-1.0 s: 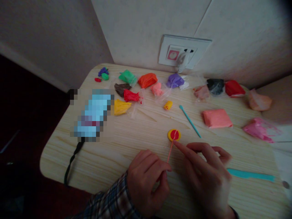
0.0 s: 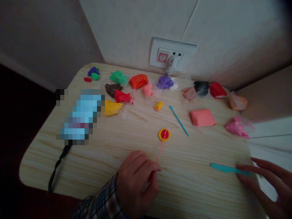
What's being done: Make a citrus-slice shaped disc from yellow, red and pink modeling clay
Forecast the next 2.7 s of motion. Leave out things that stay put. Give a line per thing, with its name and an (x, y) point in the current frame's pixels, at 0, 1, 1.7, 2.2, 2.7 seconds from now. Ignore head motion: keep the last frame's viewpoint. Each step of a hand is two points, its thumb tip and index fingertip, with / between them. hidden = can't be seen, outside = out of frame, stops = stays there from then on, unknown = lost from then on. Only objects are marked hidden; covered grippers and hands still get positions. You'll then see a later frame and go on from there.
teal plastic clay knife: (230, 170) (186, 149) (184, 150) (185, 151) (195, 146)

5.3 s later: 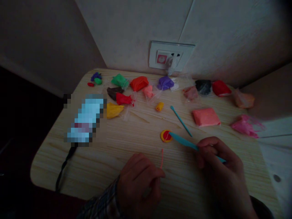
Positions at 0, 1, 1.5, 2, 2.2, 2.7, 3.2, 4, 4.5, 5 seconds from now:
thin pink clay strand: (162, 159) (161, 159) (161, 160) (162, 159) (162, 159) (162, 159) (162, 160) (166, 169) stops
teal plastic clay knife: hidden (186, 155) (183, 157) (182, 155) (183, 155) (180, 156) (178, 155) (193, 147) (194, 145) hidden
left hand: (153, 173)/(164, 179) (154, 174)/(163, 179) (154, 175)/(163, 180) (154, 174)/(163, 179) (154, 174)/(163, 179) (154, 174)/(164, 180) (154, 173)/(163, 178) (153, 168)/(161, 173) (159, 168)/(163, 154) (174, 183)/(160, 170)

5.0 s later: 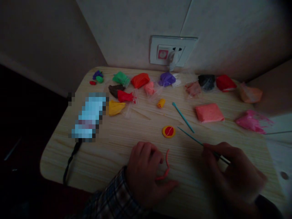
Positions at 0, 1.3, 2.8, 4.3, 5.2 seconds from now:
thin pink clay strand: (167, 166) (162, 161) (164, 161) (159, 151) (159, 150)
teal plastic clay knife: hidden (182, 125) (188, 135) stops
left hand: (176, 178)/(162, 165) (159, 158)/(158, 163) (163, 158)/(158, 162) (158, 151)/(162, 151) (157, 151)/(162, 150)

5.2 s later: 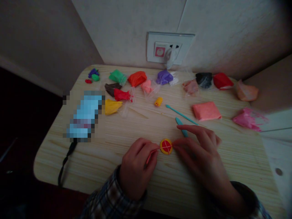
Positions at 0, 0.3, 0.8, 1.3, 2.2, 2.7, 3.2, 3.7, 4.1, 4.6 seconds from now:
yellow and red clay disc: (166, 146) (166, 146) (166, 146) (166, 146) (167, 147) (169, 148) (169, 150) (169, 150) (171, 150) (175, 144)
thin pink clay strand: (156, 150) (157, 150) (157, 149) (157, 147) (157, 148) (158, 149) (158, 151) (158, 152) (157, 154) (160, 157)
left hand: (155, 150)/(159, 149) (155, 151)/(161, 150) (154, 150)/(160, 149) (154, 148)/(160, 147) (153, 148)/(160, 148) (155, 150)/(161, 149) (157, 151)/(162, 150) (158, 152)/(163, 151) (159, 153)/(164, 150) (163, 156)/(169, 147)
right hand: (178, 145)/(176, 146) (180, 147)/(176, 148) (184, 151)/(176, 148) (169, 155)/(170, 137) (168, 153)/(165, 141) (170, 153)/(167, 141) (170, 157)/(167, 143) (170, 158)/(168, 144) (173, 157)/(171, 144) (176, 150)/(176, 138)

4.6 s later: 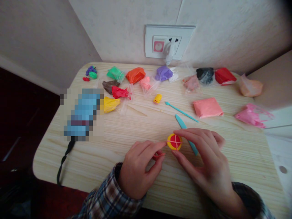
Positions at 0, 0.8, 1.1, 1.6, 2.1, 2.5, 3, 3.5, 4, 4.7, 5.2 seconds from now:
yellow and red clay disc: (174, 142) (169, 142) (169, 144) stops
thin pink clay strand: (158, 155) (152, 154) (151, 152) (154, 152) (153, 156) (156, 155) (160, 158) (161, 157) (156, 151) (162, 154) (166, 165)
left hand: (161, 154)/(168, 145) (157, 151)/(165, 147) (155, 151)/(163, 146) (158, 151)/(161, 145) (161, 155)/(162, 148) (164, 158)/(162, 151) (172, 168)/(167, 150) (163, 155)/(164, 158) (156, 152)/(163, 152) (161, 158)/(167, 156) (166, 165)/(169, 162)
right hand: (175, 149)/(175, 136) (183, 149)/(172, 142) (187, 143)/(178, 136) (182, 148)/(174, 144) (166, 160)/(163, 160) (167, 162)/(164, 162) (173, 161)/(170, 166) (168, 162)/(165, 159) (181, 155)/(173, 154) (173, 166)/(166, 159) (170, 168)/(167, 167)

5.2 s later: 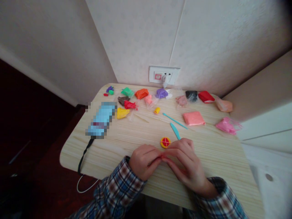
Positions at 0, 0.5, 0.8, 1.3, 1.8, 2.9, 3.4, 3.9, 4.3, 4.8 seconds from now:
thin pink clay strand: (162, 157) (158, 154) (156, 155) (156, 150) (157, 150) (162, 160) (171, 151) (186, 148) (187, 145) (180, 150)
left hand: (162, 157)/(165, 157) (166, 159)/(166, 159) (165, 158)/(156, 158) (158, 149)/(159, 151) (155, 147)/(158, 152) (166, 162)/(162, 162) (167, 162)/(166, 155) (164, 158)/(164, 153) (163, 158)/(164, 153) (173, 157)/(172, 148)
right hand: (165, 158)/(163, 156) (169, 158)/(161, 156) (173, 157)/(165, 151) (175, 152)/(166, 148) (175, 150)/(167, 147) (163, 161)/(162, 161) (180, 149)/(178, 150) (192, 147)/(189, 150) (194, 145)/(190, 149) (185, 147)/(183, 152)

